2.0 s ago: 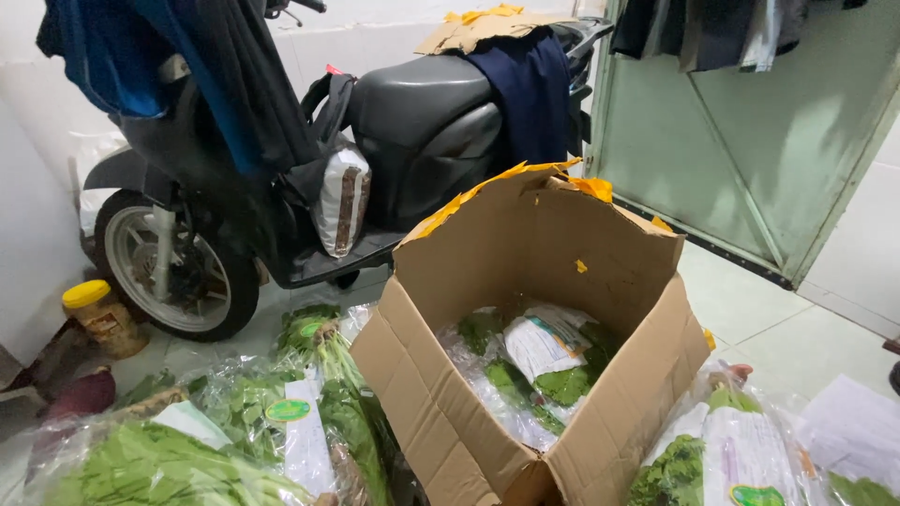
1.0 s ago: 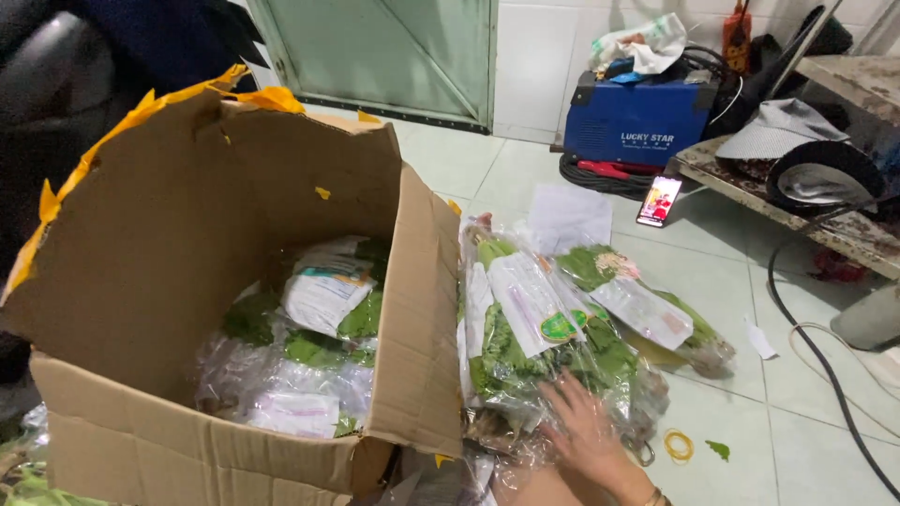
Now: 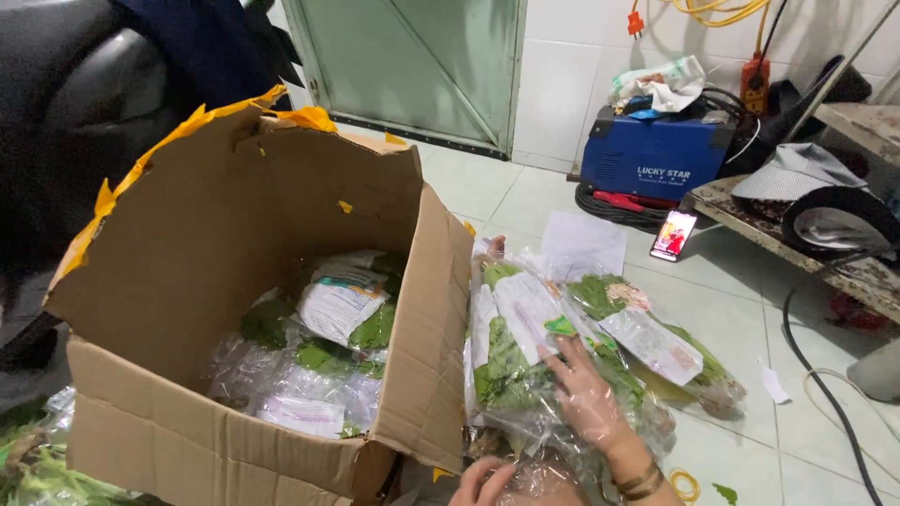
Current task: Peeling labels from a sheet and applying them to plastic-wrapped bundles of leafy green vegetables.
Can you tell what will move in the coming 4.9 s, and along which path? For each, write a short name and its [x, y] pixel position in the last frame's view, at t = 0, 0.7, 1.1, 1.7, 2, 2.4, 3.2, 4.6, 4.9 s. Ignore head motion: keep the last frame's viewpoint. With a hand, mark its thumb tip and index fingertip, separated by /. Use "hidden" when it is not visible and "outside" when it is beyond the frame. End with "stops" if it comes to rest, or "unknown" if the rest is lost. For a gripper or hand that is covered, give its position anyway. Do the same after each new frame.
bagged bundle of frilly greens: [534, 351] [530, 350] [532, 345] [541, 374] [573, 439] outside outside outside outside
white paper sheet with purple print: [532, 313] [531, 312] [531, 311] [557, 336] [577, 441] [560, 483] outside outside [524, 503]
left hand: [499, 488]/[517, 471] [527, 434]/[520, 400] [520, 420]/[515, 396] [512, 400]/[511, 404] [607, 467]/outside [515, 428]/[509, 439] outside outside outside
right hand: [563, 387]/[537, 345] [508, 363]/[513, 338] [525, 354]/[525, 345] [556, 365]/[551, 363] [619, 431]/[612, 420] [546, 444]/[522, 418] outside [604, 501]/outside unknown

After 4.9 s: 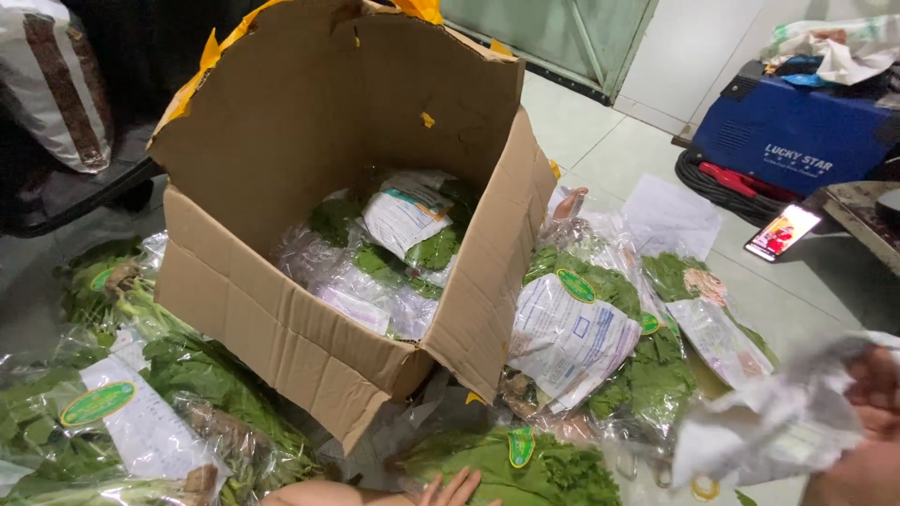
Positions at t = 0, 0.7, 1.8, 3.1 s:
bagged bundle of frilly greens: [520, 467] [537, 420] [486, 452] [494, 449]
white paper sheet with purple print: [580, 457] [666, 441] stops
left hand: outside/[499, 485] [470, 452]/[447, 417] [480, 491]/[478, 481] [475, 496]/[468, 497]

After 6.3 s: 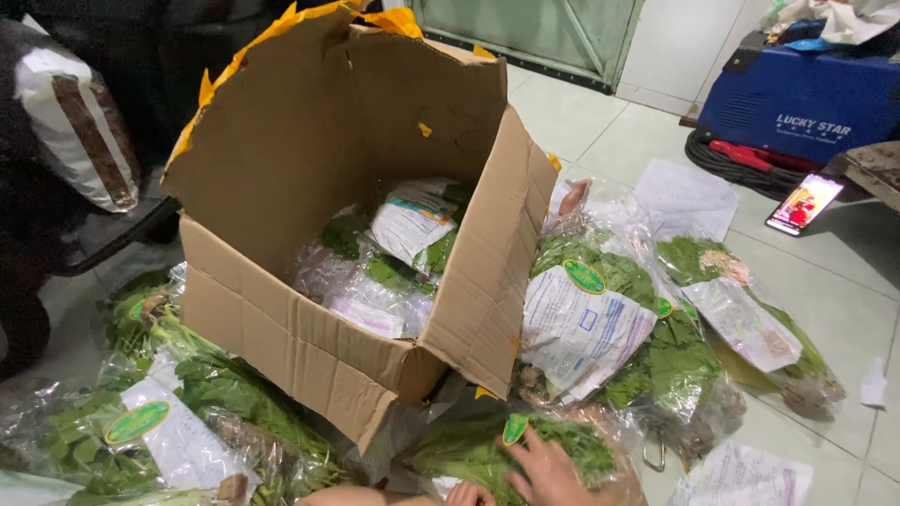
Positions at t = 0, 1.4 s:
bagged bundle of frilly greens: [499, 453] [506, 473]
left hand: [483, 483]/outside [417, 442]/[422, 439]
right hand: [511, 475]/[498, 439] outside/[490, 444]

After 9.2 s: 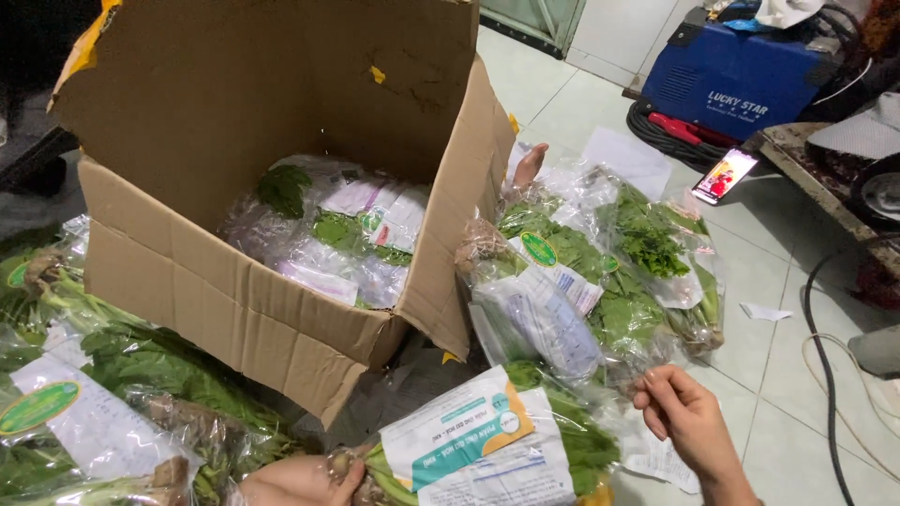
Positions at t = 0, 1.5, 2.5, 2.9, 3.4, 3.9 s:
left hand: [367, 445]/[397, 450] [338, 456]/[371, 462] [340, 461]/[367, 466] [337, 456]/[365, 471] [339, 463]/[354, 461] [349, 460]/[346, 460]
right hand: [638, 385]/[625, 388] [542, 433]/[546, 429] [539, 436]/[544, 430] [538, 434]/[544, 435] [536, 428]/[543, 442] [538, 426]/[544, 440]

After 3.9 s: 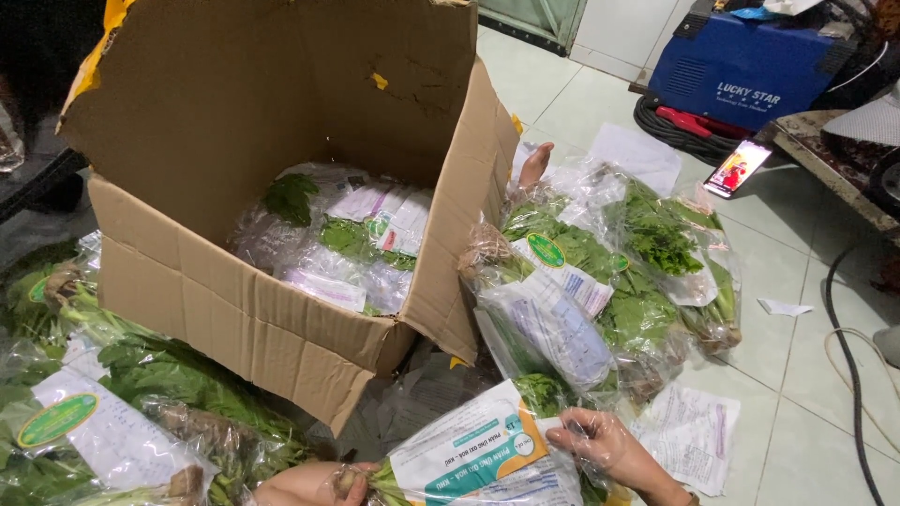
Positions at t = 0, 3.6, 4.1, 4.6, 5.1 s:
white printed form sheet: [527, 481] [630, 304] stops
right hand: [550, 432]/[556, 446] [618, 430]/[595, 424] [588, 447]/[589, 421] [643, 407]/[602, 428] [562, 410]/[544, 430]

